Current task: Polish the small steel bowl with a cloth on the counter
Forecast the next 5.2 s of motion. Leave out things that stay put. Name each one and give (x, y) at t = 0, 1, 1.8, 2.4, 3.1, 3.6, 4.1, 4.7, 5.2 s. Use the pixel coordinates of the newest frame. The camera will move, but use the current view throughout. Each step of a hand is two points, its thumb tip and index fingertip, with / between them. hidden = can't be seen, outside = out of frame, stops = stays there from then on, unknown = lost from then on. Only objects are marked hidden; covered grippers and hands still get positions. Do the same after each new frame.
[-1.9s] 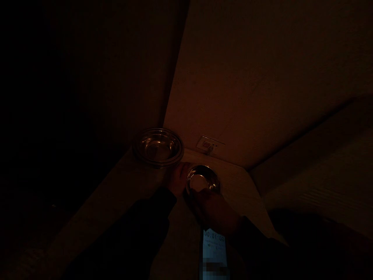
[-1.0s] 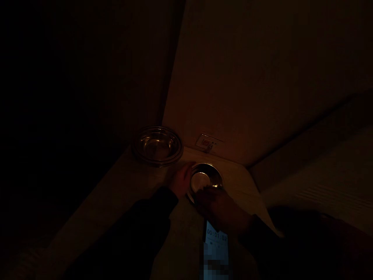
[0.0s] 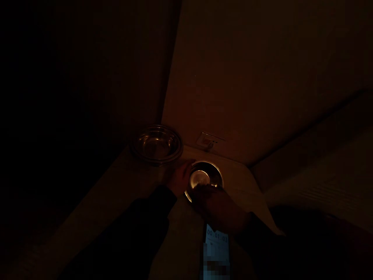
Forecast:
small steel bowl: (203, 183) (203, 178) (202, 178) (204, 177) (203, 173) (201, 176) stops
dark polishing cloth: (196, 193) (197, 192) (204, 189) (197, 191) (195, 189) (202, 188) (195, 191) (202, 189) (193, 191)

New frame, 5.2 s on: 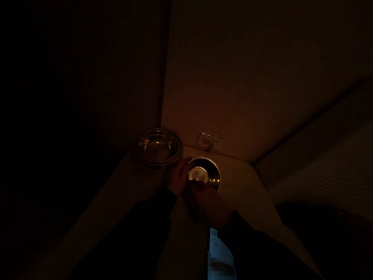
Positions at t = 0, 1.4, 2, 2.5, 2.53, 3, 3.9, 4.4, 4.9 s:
dark polishing cloth: (195, 192) (201, 190) (201, 190) (205, 190) (205, 190) (200, 190) (199, 188) (198, 187) (200, 190)
right hand: (185, 193)/(185, 188) (193, 201)/(187, 189) (193, 201)/(187, 190) (196, 203)/(189, 193) (195, 203)/(188, 193) (192, 201)/(186, 190) (191, 196)/(187, 185) (186, 193)/(184, 180) (191, 195)/(188, 188)

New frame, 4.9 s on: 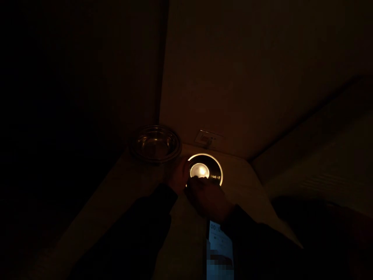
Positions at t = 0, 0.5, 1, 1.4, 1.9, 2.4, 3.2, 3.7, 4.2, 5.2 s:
small steel bowl: (204, 176) (203, 175) (202, 175) (203, 172) (202, 174) (202, 174) (202, 174) (202, 175) (201, 174) (202, 167)
dark polishing cloth: (199, 186) (207, 184) (201, 185) (199, 185) (205, 184) (197, 184) (198, 183) (201, 184) (201, 183) (206, 173)
right hand: (190, 191)/(187, 185) (196, 196)/(191, 189) (189, 193)/(186, 185) (189, 189)/(187, 181) (193, 193)/(188, 185) (184, 187)/(183, 179) (186, 190)/(183, 178) (187, 191)/(185, 181) (188, 191)/(185, 181) (197, 184)/(190, 174)

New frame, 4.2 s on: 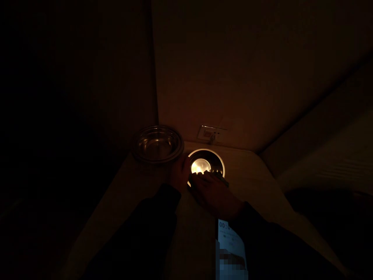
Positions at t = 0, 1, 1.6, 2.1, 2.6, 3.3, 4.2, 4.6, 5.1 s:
dark polishing cloth: (206, 180) (210, 170) (212, 169) (209, 167) (207, 164) (208, 162) (209, 166) stops
right hand: (192, 189)/(189, 179) (202, 182)/(194, 172) (199, 180)/(193, 170) (197, 176)/(191, 165) (202, 171)/(199, 159) (203, 170)/(198, 158) (205, 171)/(201, 160) (203, 171)/(199, 158) (205, 173)/(201, 161)

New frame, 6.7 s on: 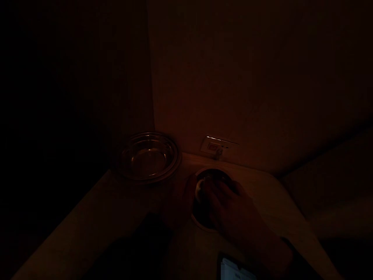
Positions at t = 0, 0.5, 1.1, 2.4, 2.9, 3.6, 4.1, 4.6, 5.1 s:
dark polishing cloth: (214, 192) (214, 190) (219, 196) (216, 192) (219, 194) (221, 200) (217, 195) (228, 205) (228, 209)
right hand: (211, 206)/(203, 186) (212, 209)/(202, 189) (215, 212)/(205, 191) (210, 209)/(202, 191) (213, 212)/(204, 192) (202, 231)/(192, 207) (197, 220)/(188, 194) (212, 228)/(202, 207) (211, 239)/(198, 216)

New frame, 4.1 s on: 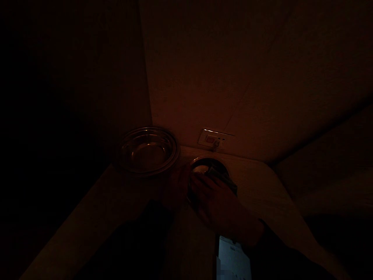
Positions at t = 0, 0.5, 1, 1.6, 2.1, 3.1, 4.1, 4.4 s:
small steel bowl: (208, 183) (208, 186) (205, 190) stops
dark polishing cloth: (213, 182) (223, 190) (223, 194) (218, 190) (215, 189) (218, 190) (217, 189) (216, 187)
left hand: (188, 165)/(196, 169) (188, 165)/(195, 171) (192, 164)/(201, 163) (186, 170)/(192, 169) (188, 172)/(193, 169) stops
right hand: (195, 205)/(187, 183) (209, 211)/(200, 194) (208, 219)/(197, 201) (199, 208)/(194, 186) (200, 206)/(195, 185) (202, 208)/(196, 187) (202, 204)/(196, 183) (203, 205)/(197, 183)

